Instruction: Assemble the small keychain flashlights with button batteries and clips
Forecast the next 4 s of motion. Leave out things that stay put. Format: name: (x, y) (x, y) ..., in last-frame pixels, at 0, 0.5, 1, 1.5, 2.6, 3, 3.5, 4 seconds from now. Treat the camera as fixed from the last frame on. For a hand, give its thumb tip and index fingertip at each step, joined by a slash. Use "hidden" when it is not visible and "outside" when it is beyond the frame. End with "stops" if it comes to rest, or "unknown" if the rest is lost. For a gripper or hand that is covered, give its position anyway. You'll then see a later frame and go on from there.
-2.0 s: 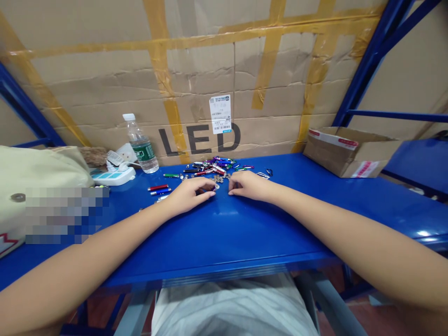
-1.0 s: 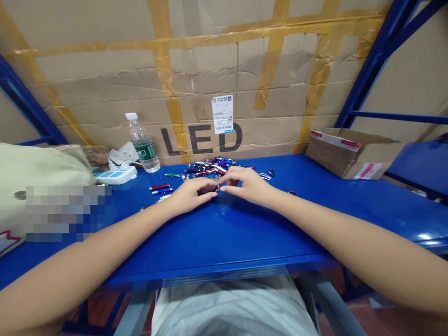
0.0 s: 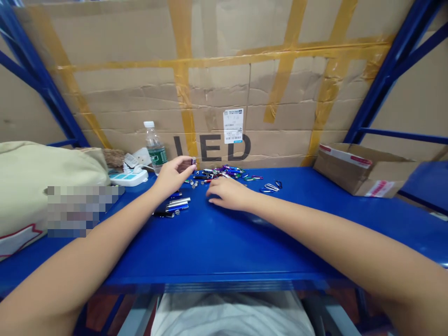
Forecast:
blue keychain flashlight: (193, 163) (190, 162) (214, 184) (227, 192) (229, 202) (230, 200) (230, 199) (229, 202)
silver end cap with loop: hidden (192, 180) (237, 185) (235, 189) (236, 201) stops
left hand: (195, 165)/(194, 160) (192, 166)/(191, 160) (216, 186)/(218, 182) (228, 197)/(232, 193) (231, 203)/(234, 202) (230, 204)/(235, 199) (232, 199)/(235, 200) (234, 204)/(234, 207)
right hand: (211, 197)/(208, 196) (195, 184)/(193, 186) (237, 183)/(236, 186) (238, 190)/(238, 191) (238, 202)/(239, 204) (239, 201)/(239, 204) (239, 198)/(240, 201) (237, 203)/(243, 210)

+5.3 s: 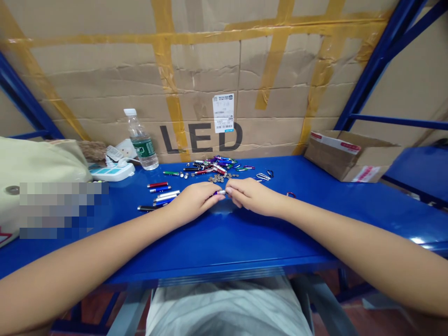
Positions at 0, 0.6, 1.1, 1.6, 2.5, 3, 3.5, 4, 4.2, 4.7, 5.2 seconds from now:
blue keychain flashlight: (219, 193) (220, 193) (220, 196) (216, 193) (219, 195) (214, 196) (214, 196) (216, 189) (214, 179) (216, 193) (217, 198)
silver end cap with loop: hidden (224, 192) (222, 192) (221, 192) (220, 194) (220, 194) (220, 194) (222, 191) (216, 179) (220, 197) (220, 202)
small carabiner clip: hidden hidden hidden hidden hidden hidden hidden (253, 167) (232, 176) (224, 190) (225, 195)
right hand: (226, 189)/(234, 200) (228, 194)/(229, 192) (227, 199)/(235, 204) (244, 172)/(248, 178) (261, 169)/(260, 170) (262, 167)/(262, 166) (253, 169)/(250, 168) (255, 167)/(256, 168) (236, 178)/(236, 179) (226, 187)/(226, 187) (228, 198)/(229, 203)

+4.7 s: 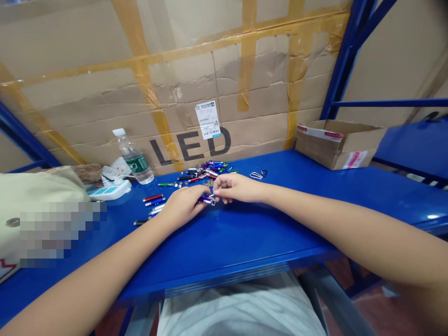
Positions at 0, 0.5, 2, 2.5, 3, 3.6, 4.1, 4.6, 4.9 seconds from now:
blue keychain flashlight: (206, 200) (207, 205) (208, 194) (208, 191) (210, 194) (203, 164) hidden hidden hidden
silver end cap with loop: (213, 203) (213, 208) (215, 194) (215, 189) (217, 190) hidden hidden hidden hidden
small carabiner clip: (213, 195) (215, 200) (218, 191) (219, 189) (220, 189) hidden hidden hidden hidden
left hand: (206, 199)/(209, 196) (205, 202)/(212, 202) (209, 197)/(207, 195) (207, 194)/(203, 191) (211, 197)/(203, 197) (207, 163)/(204, 164) (185, 152)/(185, 151) (165, 187)/(168, 181) (163, 185)/(165, 183)
right hand: (214, 193)/(215, 192) (218, 203)/(219, 208) (221, 194)/(225, 200) (221, 192)/(225, 200) (221, 191)/(225, 200) (221, 187)/(227, 192) (224, 198)/(223, 196) (225, 203)/(225, 205) (233, 190)/(234, 190)

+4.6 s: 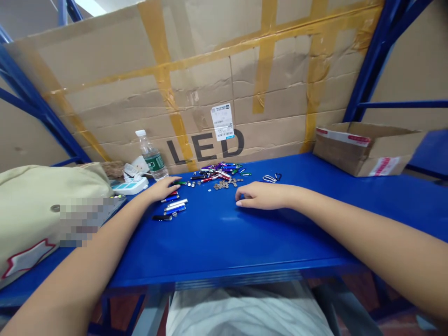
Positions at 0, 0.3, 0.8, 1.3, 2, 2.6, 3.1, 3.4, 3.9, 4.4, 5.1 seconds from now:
green keychain flashlight: (175, 183) (178, 183) (200, 184) (209, 196) (226, 186) (226, 187) (226, 187) (227, 187) (228, 185) (227, 185) (226, 189)
left hand: (180, 186)/(182, 180) (178, 184)/(180, 182) (204, 190)/(202, 184) (213, 200)/(214, 195) (229, 193)/(228, 188) (230, 194)/(228, 189) (230, 194)/(229, 190) (231, 194)/(228, 190) (230, 194)/(229, 190) stops
right hand: (238, 205)/(238, 207) (246, 193)/(246, 193) (234, 195)/(232, 183) (239, 192)/(235, 189) (230, 179)/(229, 181) (233, 186)/(228, 184) (245, 185)/(239, 187) (246, 182)/(239, 181) (233, 178)/(230, 173) (234, 181)/(229, 181) (246, 184)/(242, 183)

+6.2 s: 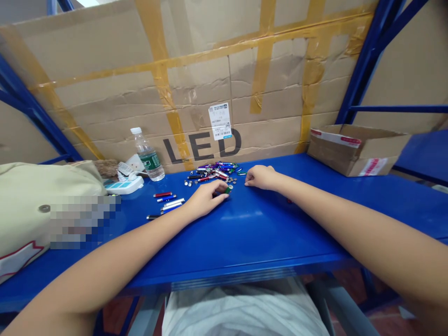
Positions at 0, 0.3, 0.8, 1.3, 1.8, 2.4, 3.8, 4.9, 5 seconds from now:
green keychain flashlight: (227, 190) (227, 191) (227, 189) (227, 189) (227, 189) (225, 186) (181, 159) (183, 163) (183, 165)
silver end cap with loop: hidden hidden hidden hidden hidden hidden hidden (211, 172) (222, 174)
left hand: (228, 197)/(228, 191) (228, 197)/(228, 192) (228, 195)/(229, 191) (228, 195)/(228, 190) (228, 195)/(228, 189) (226, 193)/(226, 187) (185, 163)/(182, 159) (186, 168)/(183, 164) (187, 170)/(184, 167)
right hand: (247, 184)/(247, 185) (247, 186)/(245, 188) (231, 187)/(231, 186) (239, 184)/(235, 185) (238, 182)/(236, 184) (230, 183)/(229, 184) (193, 188)/(192, 187) (213, 174)/(209, 175) (225, 175)/(221, 176)

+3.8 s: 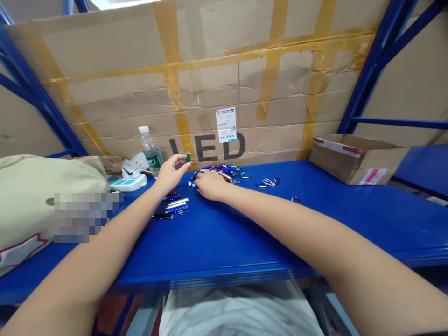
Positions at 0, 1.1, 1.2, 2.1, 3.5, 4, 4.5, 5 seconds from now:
green keychain flashlight: (188, 159) (189, 163) (189, 165) (201, 174) (188, 173) (210, 175) (233, 182) (230, 185)
silver end cap with loop: hidden (216, 173) (227, 176) (247, 178) (247, 177) (248, 178) (240, 180) (236, 184)
left hand: (192, 163)/(188, 159) (192, 168)/(189, 164) (192, 170)/(189, 167) (206, 177)/(203, 177) (192, 176)/(189, 176) (212, 180)/(210, 178) (232, 188)/(233, 185) (228, 188)/(231, 187)
right hand: (198, 188)/(197, 187) (219, 175)/(214, 176) (230, 177)/(226, 178) (250, 180)/(246, 178) (250, 179)/(247, 179) (250, 180)/(247, 179) (239, 182)/(240, 181) (234, 186)/(236, 186)

